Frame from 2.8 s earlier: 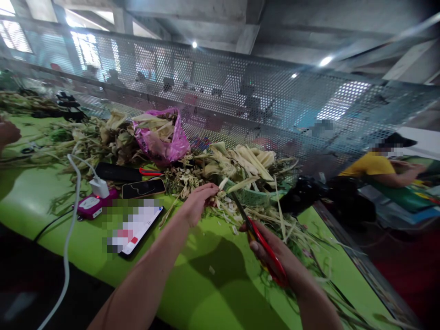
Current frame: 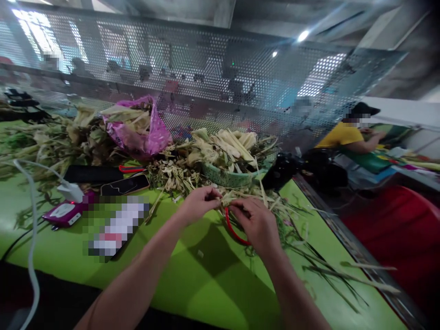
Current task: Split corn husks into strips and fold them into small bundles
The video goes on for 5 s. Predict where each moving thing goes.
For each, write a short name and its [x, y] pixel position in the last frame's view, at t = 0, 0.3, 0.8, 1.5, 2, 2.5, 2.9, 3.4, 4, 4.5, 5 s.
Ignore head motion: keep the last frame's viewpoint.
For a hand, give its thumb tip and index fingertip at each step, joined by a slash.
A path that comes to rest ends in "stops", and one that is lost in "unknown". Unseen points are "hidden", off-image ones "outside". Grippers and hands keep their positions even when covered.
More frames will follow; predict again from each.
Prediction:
left hand: [222, 204]/[222, 200] [224, 195]/[224, 193] [228, 198]/[222, 198] [233, 208]/[229, 200] [230, 198]/[226, 196] [227, 194]/[221, 192] [226, 193]/[221, 187] [225, 194]/[220, 189] [228, 199]/[221, 190] [227, 198]/[220, 187] [227, 200]/[220, 193]

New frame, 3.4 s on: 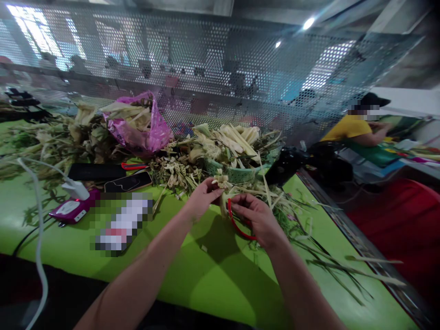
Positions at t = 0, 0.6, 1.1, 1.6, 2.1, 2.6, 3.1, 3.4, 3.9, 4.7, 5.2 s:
small folded corn husk bundle: [224, 191] [225, 191] [224, 190] [226, 192] [227, 194] [227, 197] [227, 196] [228, 198] [231, 199] [226, 193] [226, 194]
left hand: [228, 190]/[223, 184] [231, 194]/[223, 186] [230, 194]/[223, 183] [230, 196]/[223, 189] [234, 201]/[226, 193] [229, 202]/[222, 202] [225, 203]/[221, 203] [226, 205]/[222, 206] [230, 209]/[224, 209] [228, 193]/[223, 191] [228, 193]/[223, 191]

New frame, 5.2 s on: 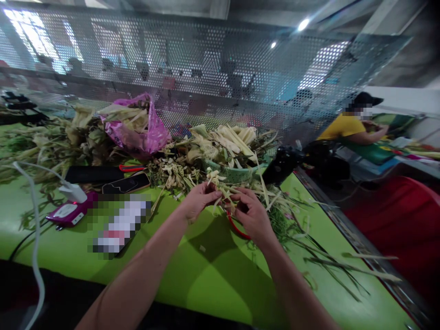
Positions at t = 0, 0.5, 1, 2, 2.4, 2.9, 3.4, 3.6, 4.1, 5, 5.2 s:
left hand: [225, 193]/[220, 191] [227, 195]/[223, 192] [225, 196]/[221, 192] [225, 197]/[219, 199] [220, 197]/[220, 196] [221, 199]/[221, 198] [229, 205]/[229, 203] [227, 205]/[223, 205] [230, 208]/[230, 205] [225, 199]/[223, 200] [227, 197]/[224, 199]
right hand: [228, 204]/[228, 200] [224, 205]/[223, 201] [232, 202]/[234, 207] [231, 202]/[230, 206] [227, 203]/[228, 209] [234, 199]/[232, 194] [235, 199]/[234, 200] [232, 201]/[231, 196] [233, 199]/[233, 199] [230, 201]/[230, 205] [228, 202]/[228, 206]

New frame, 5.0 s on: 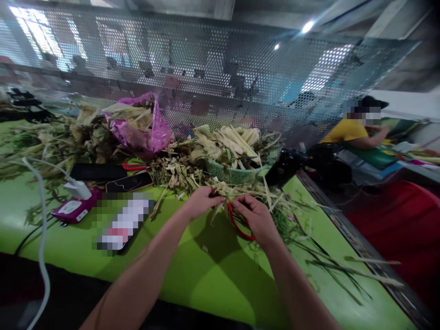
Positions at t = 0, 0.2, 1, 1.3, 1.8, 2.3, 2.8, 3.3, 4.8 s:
small folded corn husk bundle: [225, 196] [225, 196] [225, 196] [228, 198] [235, 202] [236, 202] [234, 200] [233, 200] [227, 194]
left hand: [228, 200]/[226, 201] [230, 197]/[227, 199] [223, 200]/[222, 202] [226, 206]/[224, 209] [234, 208]/[231, 208] [230, 210]/[232, 209] [235, 210]/[231, 209] [236, 205]/[229, 205] [230, 194]/[228, 188]
right hand: [233, 201]/[233, 206] [231, 202]/[231, 207] [232, 203]/[232, 206] [238, 199]/[235, 192] [239, 199]/[237, 197] [239, 198]/[239, 197] [237, 200]/[238, 199] [239, 198]/[236, 195] [233, 202]/[233, 203]

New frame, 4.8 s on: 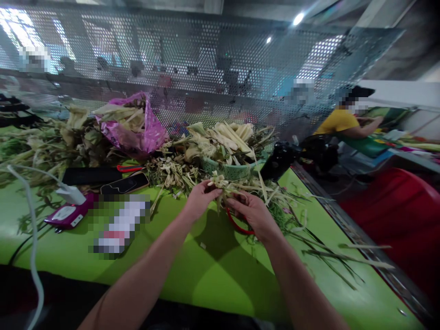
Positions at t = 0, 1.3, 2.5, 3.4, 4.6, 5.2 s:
small folded corn husk bundle: [223, 191] [223, 191] [230, 200] [230, 192] [228, 192] [226, 191]
left hand: [226, 191]/[223, 185] [223, 193]/[223, 188] [237, 202]/[233, 204] [232, 196]/[233, 191] [229, 191]/[224, 195] [230, 193]/[226, 192]
right hand: [228, 199]/[229, 200] [226, 201]/[228, 202] [235, 194]/[236, 195] [237, 193]/[232, 189] [226, 198]/[225, 199] [227, 199]/[228, 201]

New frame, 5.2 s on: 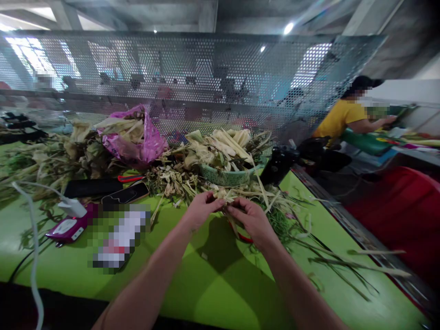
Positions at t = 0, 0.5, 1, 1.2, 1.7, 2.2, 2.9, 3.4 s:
small folded corn husk bundle: [224, 199] [221, 199] [217, 196] [211, 193] [216, 193] [228, 200] stops
left hand: [228, 200]/[225, 199] [222, 195]/[219, 195] [218, 190]/[213, 192] [209, 185]/[205, 187] [215, 188]/[210, 189] [233, 207]/[227, 200] [233, 204]/[227, 202] [232, 205]/[231, 206]
right hand: [226, 207]/[227, 208] [228, 205]/[229, 209] [224, 214]/[227, 213] [225, 212]/[227, 209] [239, 198]/[234, 191] [234, 201]/[235, 197] [234, 200]/[233, 202] [235, 199]/[236, 204]

